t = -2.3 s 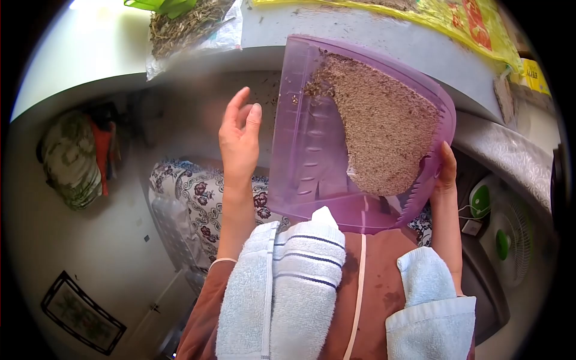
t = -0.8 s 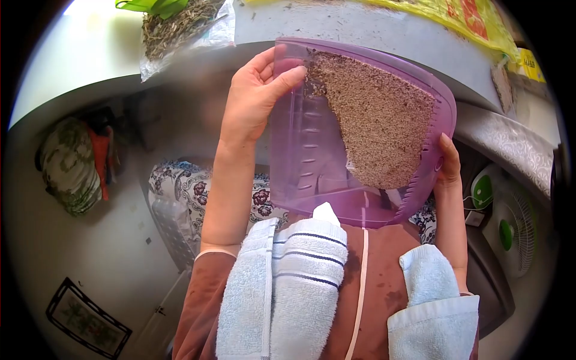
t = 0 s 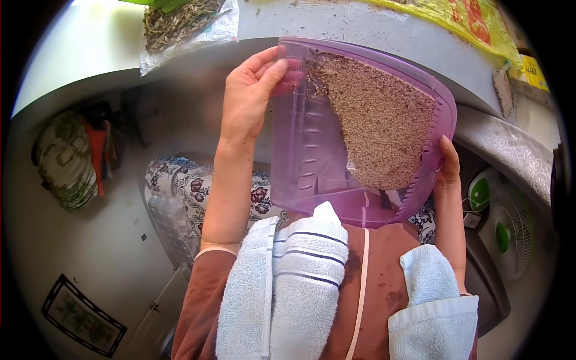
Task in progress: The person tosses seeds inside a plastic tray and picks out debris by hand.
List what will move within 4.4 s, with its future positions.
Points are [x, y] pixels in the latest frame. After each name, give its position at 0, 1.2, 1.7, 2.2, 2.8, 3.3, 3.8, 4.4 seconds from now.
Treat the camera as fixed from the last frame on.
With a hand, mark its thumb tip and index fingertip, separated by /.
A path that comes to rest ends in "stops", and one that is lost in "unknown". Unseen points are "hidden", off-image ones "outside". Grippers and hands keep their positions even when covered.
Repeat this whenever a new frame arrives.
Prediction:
left hand: [276, 59]/[277, 49] [315, 63]/[288, 35] [317, 57]/[307, 32] [307, 53]/[303, 33] [290, 56]/[287, 32] [278, 49]/[286, 34] [298, 69]/[284, 50] [301, 77]/[266, 50]

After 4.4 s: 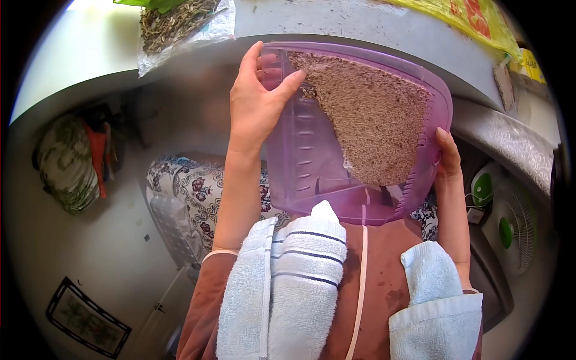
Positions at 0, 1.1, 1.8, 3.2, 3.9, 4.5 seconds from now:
left hand: [295, 72]/[260, 46] [254, 55]/[266, 47] [260, 58]/[264, 51] [300, 95]/[283, 77] [282, 110]/[276, 91] [254, 112]/[262, 98]

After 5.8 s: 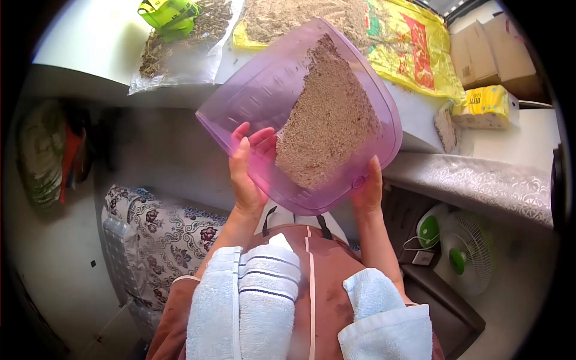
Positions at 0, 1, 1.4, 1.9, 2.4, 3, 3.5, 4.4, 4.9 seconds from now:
purple plastic tray of seeds: [304, 121] [244, 168] [243, 188] [261, 207] [266, 224] [276, 234] [280, 239] [288, 239] [297, 242]
left hand: [244, 143]/[249, 124] [166, 130]/[179, 106] [181, 142]/[194, 121] [194, 160]/[206, 136] [196, 185]/[207, 155] [204, 192]/[213, 163] [220, 204]/[228, 178] [190, 200]/[202, 162] [207, 194]/[221, 161]
right hand: [379, 156]/[365, 136] [326, 187]/[332, 150] [316, 206]/[320, 176] [339, 227]/[338, 190] [347, 238]/[347, 204] [351, 257]/[354, 221] [343, 261]/[346, 231] [360, 284]/[373, 242] [369, 288]/[381, 246]

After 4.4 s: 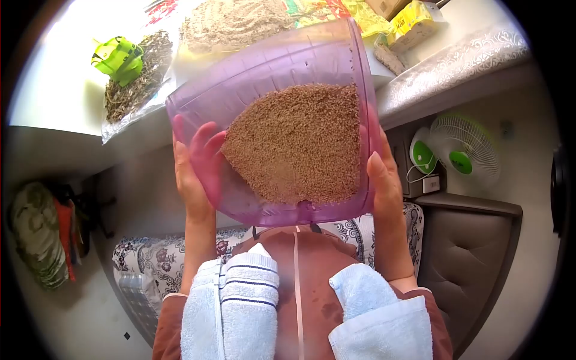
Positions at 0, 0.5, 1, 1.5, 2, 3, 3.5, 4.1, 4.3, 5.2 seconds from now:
purple plastic tray of seeds: [279, 133] [289, 136] [294, 146] [287, 158] [289, 158] [295, 141] [307, 128] [315, 129] [304, 159] [324, 134]
left hand: [184, 142]/[188, 116] [198, 135]/[203, 113] [215, 133]/[217, 116] [218, 138]/[219, 122] [222, 135]/[223, 118] [211, 127]/[212, 104] [195, 129]/[199, 102] [208, 124]/[214, 99] [238, 130]/[238, 111] [222, 126]/[225, 103]
right hand: [363, 142]/[352, 110] [373, 141]/[361, 110] [368, 138]/[353, 117] [360, 152]/[343, 134] [362, 157]/[348, 138] [380, 162]/[365, 129] [398, 158]/[384, 120] [402, 166]/[388, 126] [376, 170]/[363, 147] [403, 168]/[392, 132]

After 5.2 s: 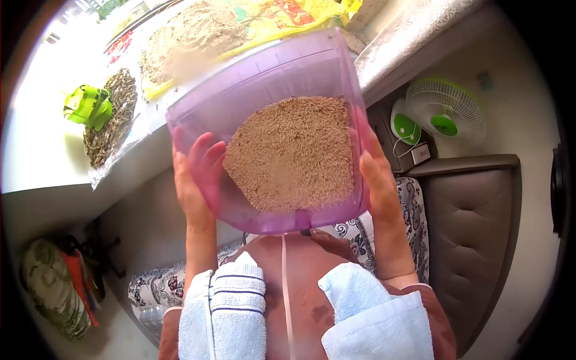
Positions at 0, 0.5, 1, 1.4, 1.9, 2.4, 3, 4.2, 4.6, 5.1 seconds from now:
purple plastic tray of seeds: [274, 137] [279, 152] [274, 163] [274, 164] [269, 149] [279, 136] [279, 134] [283, 132] [288, 160] [282, 167]
left hand: [180, 154]/[181, 131] [196, 150]/[198, 133] [203, 157]/[203, 140] [203, 157]/[200, 138] [189, 155]/[186, 132] [185, 156]/[185, 132] [186, 149]/[188, 125] [184, 147]/[186, 123] [209, 151]/[210, 133] [212, 155]/[212, 138]
right hand: [362, 150]/[346, 115] [357, 139]/[338, 117] [346, 150]/[329, 132] [347, 159]/[330, 140] [356, 155]/[339, 128] [364, 152]/[352, 114] [365, 149]/[354, 116] [374, 148]/[360, 116] [364, 150]/[348, 129] [354, 156]/[339, 137]

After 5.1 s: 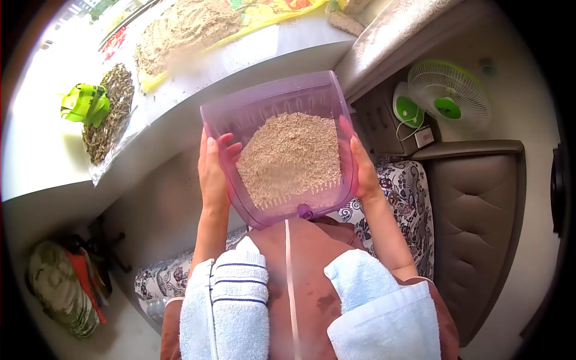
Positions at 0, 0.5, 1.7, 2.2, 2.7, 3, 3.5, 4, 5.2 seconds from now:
purple plastic tray of seeds: [282, 149] [280, 153] [291, 148] [296, 147] [291, 139] [292, 145] [296, 146] [292, 144] [296, 150]
left hand: [210, 140]/[210, 124] [206, 147]/[205, 129] [214, 137]/[212, 118] [222, 133]/[218, 113] [203, 133]/[202, 109] [214, 135]/[215, 117] [224, 134]/[223, 117] [220, 133]/[220, 114] [228, 135]/[227, 118]
right hand: [356, 137]/[340, 118] [355, 149]/[338, 129] [368, 150]/[353, 125] [373, 149]/[360, 126] [375, 147]/[363, 118] [368, 139]/[353, 117] [368, 140]/[354, 121] [366, 145]/[353, 124] [367, 152]/[356, 130]

